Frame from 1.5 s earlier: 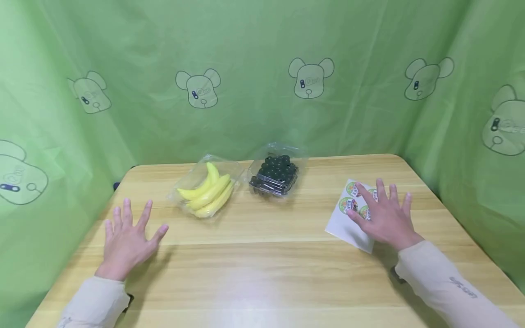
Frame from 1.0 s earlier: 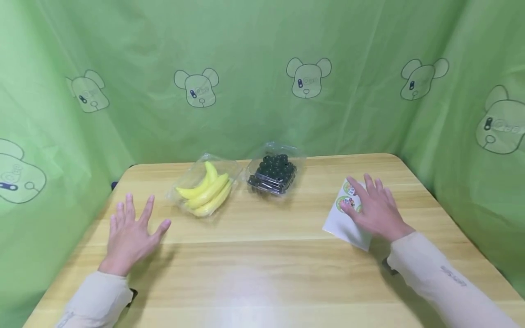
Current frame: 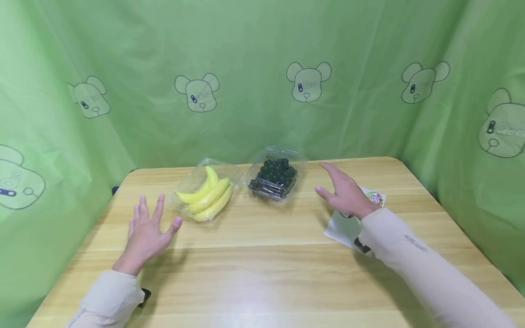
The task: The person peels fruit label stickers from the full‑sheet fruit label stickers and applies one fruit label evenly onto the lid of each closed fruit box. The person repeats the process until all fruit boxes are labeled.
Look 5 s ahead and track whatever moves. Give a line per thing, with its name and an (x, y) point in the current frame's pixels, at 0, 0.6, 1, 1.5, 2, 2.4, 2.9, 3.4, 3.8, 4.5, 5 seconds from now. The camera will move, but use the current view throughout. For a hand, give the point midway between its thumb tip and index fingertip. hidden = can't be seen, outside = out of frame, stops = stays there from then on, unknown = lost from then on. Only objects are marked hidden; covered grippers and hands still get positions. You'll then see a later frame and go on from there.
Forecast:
left hand: (186, 205) (184, 202) (183, 201) (181, 201) (181, 202) (188, 204) (193, 203) (196, 202) (197, 202) (192, 203) (189, 203)
right hand: (329, 174) (311, 169) (299, 166) (288, 166) (280, 166) (273, 165) (266, 164) (260, 166) (256, 167) (252, 169) (250, 172)

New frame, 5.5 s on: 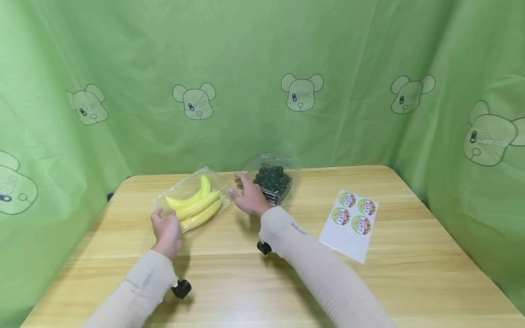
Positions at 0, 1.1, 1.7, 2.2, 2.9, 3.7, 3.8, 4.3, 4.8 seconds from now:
left hand: (180, 209) (174, 211) (168, 211) (168, 210) (170, 208) (168, 208) stops
right hand: (244, 181) (243, 186) (239, 191) stops

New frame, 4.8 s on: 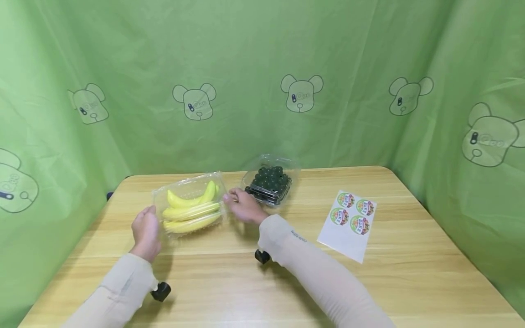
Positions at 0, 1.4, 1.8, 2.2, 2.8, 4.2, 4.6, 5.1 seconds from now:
clear plastic box of bananas: (189, 205) (194, 206) (196, 207) (198, 207) (203, 209) (215, 213) (222, 214) (230, 216)
left hand: (165, 206) (167, 206) (167, 206) (171, 205) (176, 205) (187, 208) (195, 206) (202, 206)
right hand: (241, 192) (245, 193) (248, 194) (250, 194) (254, 190) (265, 186) (271, 186) (278, 189)

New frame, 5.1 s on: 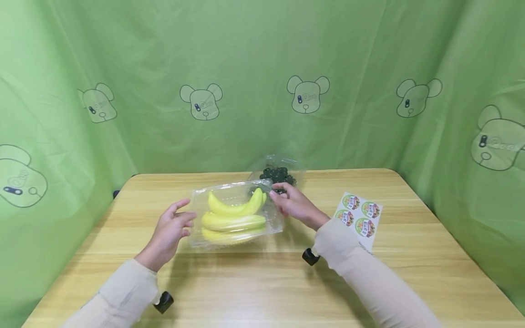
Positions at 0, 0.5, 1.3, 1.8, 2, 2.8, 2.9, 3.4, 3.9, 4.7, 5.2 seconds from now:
clear plastic box of bananas: (235, 216) (241, 217) (254, 226) (258, 233) (260, 235) (270, 237) (271, 237) (276, 238) (274, 238) (265, 236) (266, 237)
left hand: (207, 205) (213, 206) (224, 213) (229, 217) (231, 219) (243, 223) (244, 223) (249, 226) (248, 224) (241, 223) (241, 222)
right hand: (283, 190) (290, 191) (302, 195) (305, 202) (306, 204) (314, 208) (314, 208) (319, 207) (317, 206) (308, 205) (309, 206)

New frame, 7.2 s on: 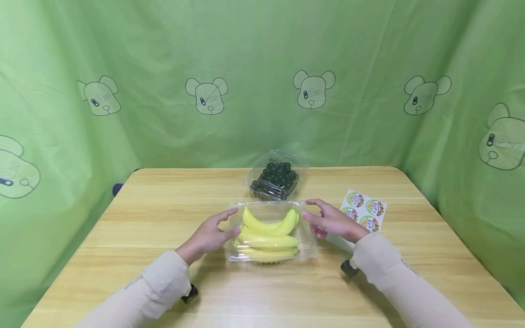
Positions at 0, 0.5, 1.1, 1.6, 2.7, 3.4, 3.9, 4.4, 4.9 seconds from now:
right hand: (316, 206) (317, 207) (318, 204) (318, 205) (339, 204) (354, 211) (363, 214) (366, 223) (367, 229)

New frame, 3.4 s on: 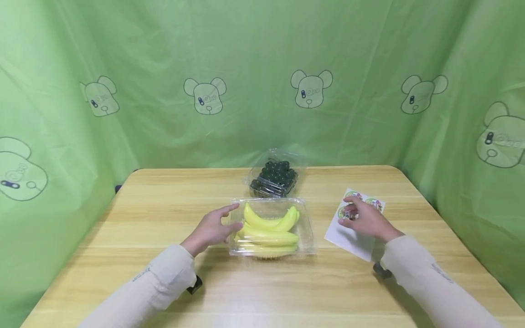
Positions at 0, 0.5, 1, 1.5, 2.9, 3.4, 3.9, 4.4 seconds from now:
right hand: (353, 209) (361, 212) (364, 221) (365, 227) (365, 227) (368, 228) (368, 224) (368, 222)

